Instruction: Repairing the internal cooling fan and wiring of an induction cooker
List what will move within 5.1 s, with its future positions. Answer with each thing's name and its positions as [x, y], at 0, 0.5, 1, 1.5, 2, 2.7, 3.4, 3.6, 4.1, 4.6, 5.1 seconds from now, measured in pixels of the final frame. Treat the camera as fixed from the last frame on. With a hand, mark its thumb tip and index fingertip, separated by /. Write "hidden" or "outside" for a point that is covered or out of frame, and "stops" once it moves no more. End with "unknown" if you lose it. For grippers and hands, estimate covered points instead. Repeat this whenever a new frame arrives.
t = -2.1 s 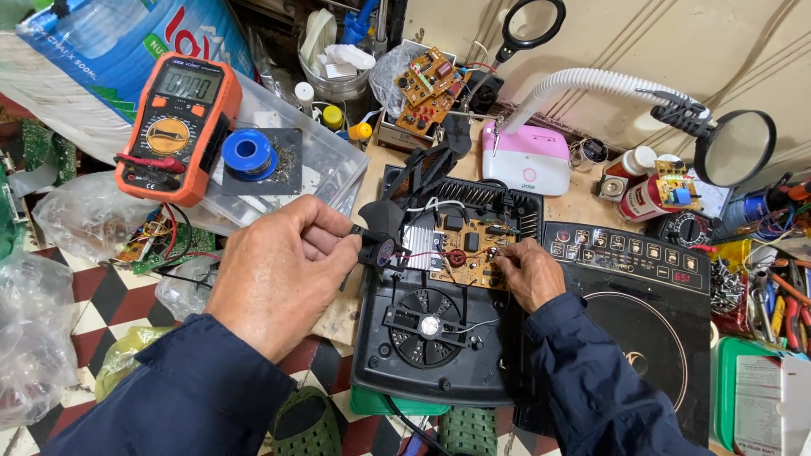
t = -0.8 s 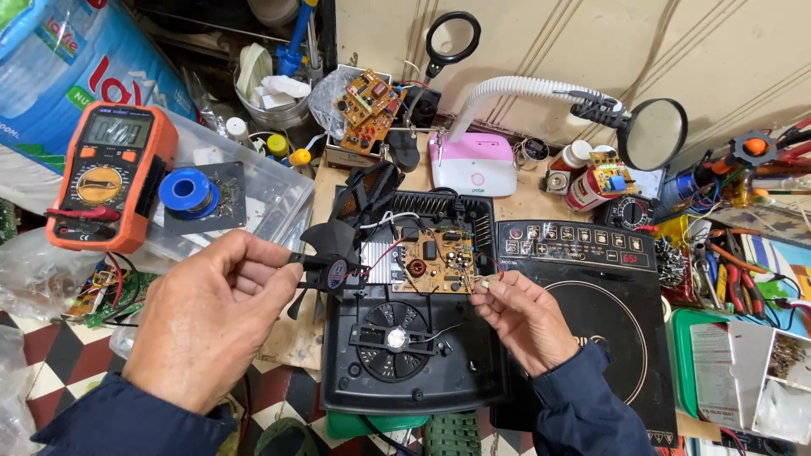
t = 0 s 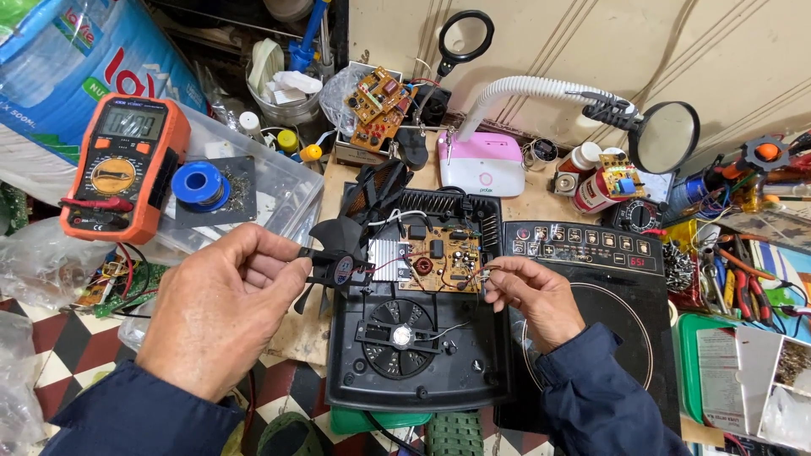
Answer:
black cooling fan with red and black lead: [340, 269] [349, 274] [361, 279] [363, 282] [370, 284] [376, 285] [373, 282] stops
left hand: [306, 271]/[300, 254] [318, 277]/[314, 277] [338, 287]/[335, 281] [347, 293]/[343, 278] [354, 289]/[350, 286] [363, 291]/[359, 284] [359, 290]/[355, 283] [357, 291]/[354, 280] [357, 293]/[355, 278] [355, 290]/[353, 279] [350, 289]/[347, 288]
right hand: [498, 277]/[490, 265] [493, 273]/[490, 266] [484, 270]/[482, 262] [474, 265]/[474, 268] [471, 265]/[472, 265] [471, 270]/[471, 269] [472, 266]/[473, 272] [473, 265]/[471, 268] [479, 271]/[476, 270] [471, 263]/[476, 270] [467, 263]/[473, 268]

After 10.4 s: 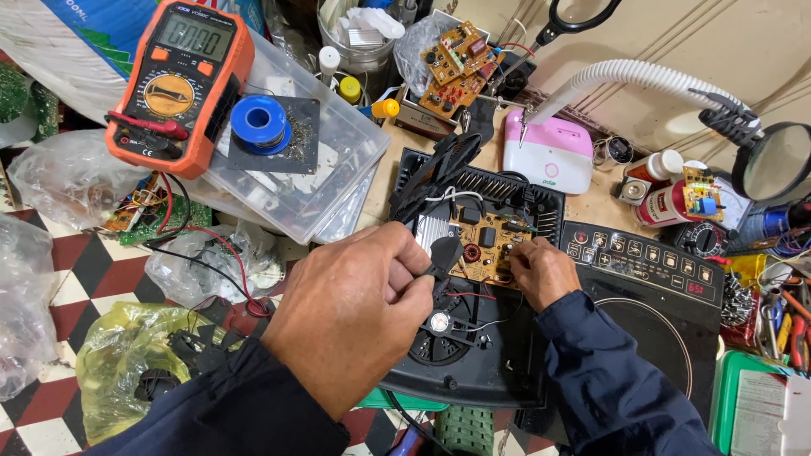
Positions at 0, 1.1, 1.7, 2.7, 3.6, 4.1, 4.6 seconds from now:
black cooling fan with red and black lead: [442, 263] [441, 264] [440, 263] [437, 264] [470, 332] [418, 285] [381, 251]
left hand: [425, 279]/[414, 287] [418, 282]/[409, 288] [418, 279]/[407, 286] [413, 282]/[406, 288] [431, 311]/[427, 298] unknown
right hand: [515, 258]/[514, 256] [517, 256]/[516, 258] [519, 255]/[517, 257] [515, 253]/[514, 255] [650, 434]/[668, 414] outside outside

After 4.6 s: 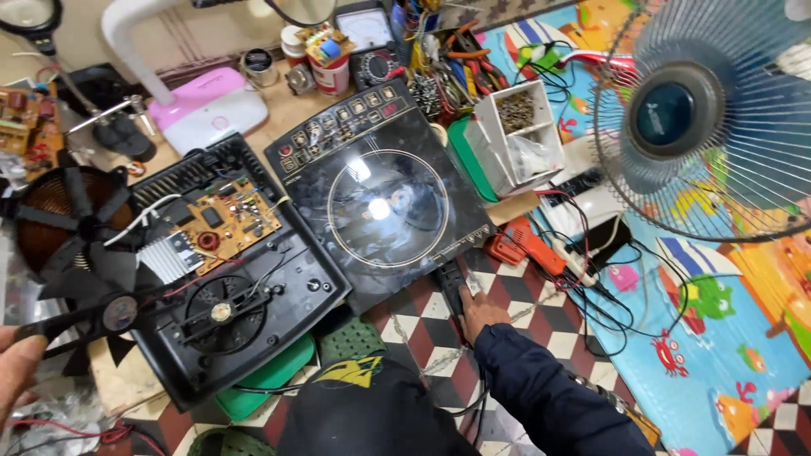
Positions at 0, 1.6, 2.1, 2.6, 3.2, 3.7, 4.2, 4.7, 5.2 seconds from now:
black cooling fan with red and black lead: [117, 312] [114, 286] [99, 302] [116, 297] [43, 363] [99, 363] [96, 366] [101, 367] [107, 367]
thin white sensor wire with connector: [274, 267] [274, 267] [274, 267] [274, 267] [274, 267] [274, 267] [275, 265] [284, 253] [282, 261]
left hand: [38, 343]/[43, 338] [84, 311]/[65, 297] [73, 333]/[65, 326] [74, 324]/[68, 316] outside [61, 415]/[56, 419] [56, 414]/[54, 420] [61, 413]/[59, 419] [67, 415]/[64, 419]
right hand: [461, 316]/[463, 286] [400, 409]/[404, 363] [433, 358]/[434, 334] [437, 343]/[437, 328] [268, 208]/[274, 208] [261, 218]/[273, 212] [305, 236]/[313, 244] [322, 234]/[331, 235] [317, 290]/[317, 283]

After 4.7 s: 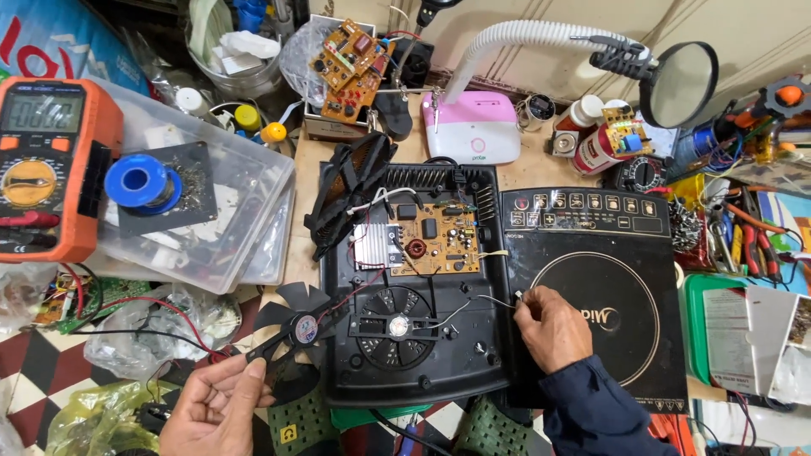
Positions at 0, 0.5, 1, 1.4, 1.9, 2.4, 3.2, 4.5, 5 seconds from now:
black cooling fan with red and black lead: [303, 329] [304, 330] [303, 332] [302, 333] [307, 334] [330, 342] [380, 358] [414, 353] [413, 354]
thin white sensor wire with connector: [471, 300] [463, 305] [463, 307] [459, 309] [452, 315] stops
left hand: [261, 359]/[249, 358] [261, 361]/[249, 358] [259, 364]/[247, 361] [259, 364]/[245, 360] [265, 367]/[246, 359] [281, 380]/[268, 375] [326, 370]/[325, 363] [439, 282]/[448, 278] [431, 279]/[433, 280]
right hand: [521, 307]/[523, 311] [477, 352]/[482, 347] [487, 309]/[494, 310] [499, 318]/[501, 319] [491, 382]/[471, 357] [453, 276]/[439, 260] [476, 289]/[462, 265] [449, 290]/[443, 316] [444, 296]/[437, 281]

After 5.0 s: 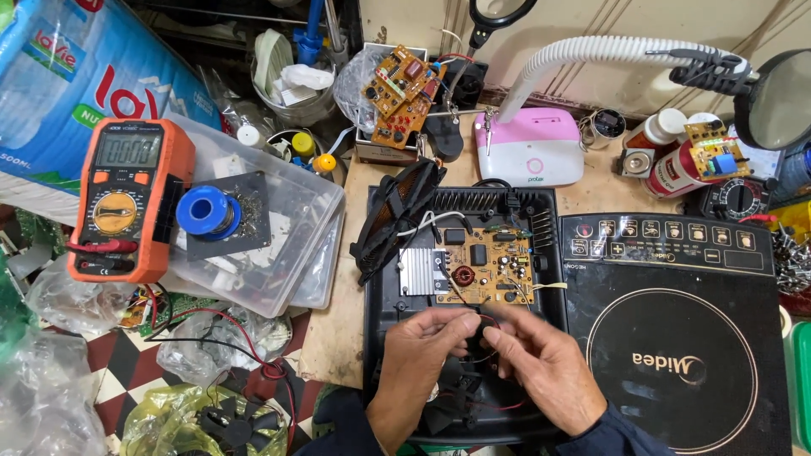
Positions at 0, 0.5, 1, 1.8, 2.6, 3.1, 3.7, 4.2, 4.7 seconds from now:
black cooling fan with red and black lead: [454, 396] [461, 396] [457, 400] [450, 402] [450, 385] [428, 362] [425, 350] stops
left hand: [475, 317]/[478, 317] [482, 316]/[499, 324] [482, 322]/[491, 322] [484, 324]/[498, 326] [481, 329]/[486, 317] [494, 331]/[499, 315] [497, 347]/[501, 332] stops
right hand: [489, 334]/[483, 316] [509, 317]/[502, 326] [503, 328]/[499, 336] [504, 336]/[496, 323] [514, 302]/[510, 301] [517, 314]/[510, 311] [513, 275]/[514, 271] stops

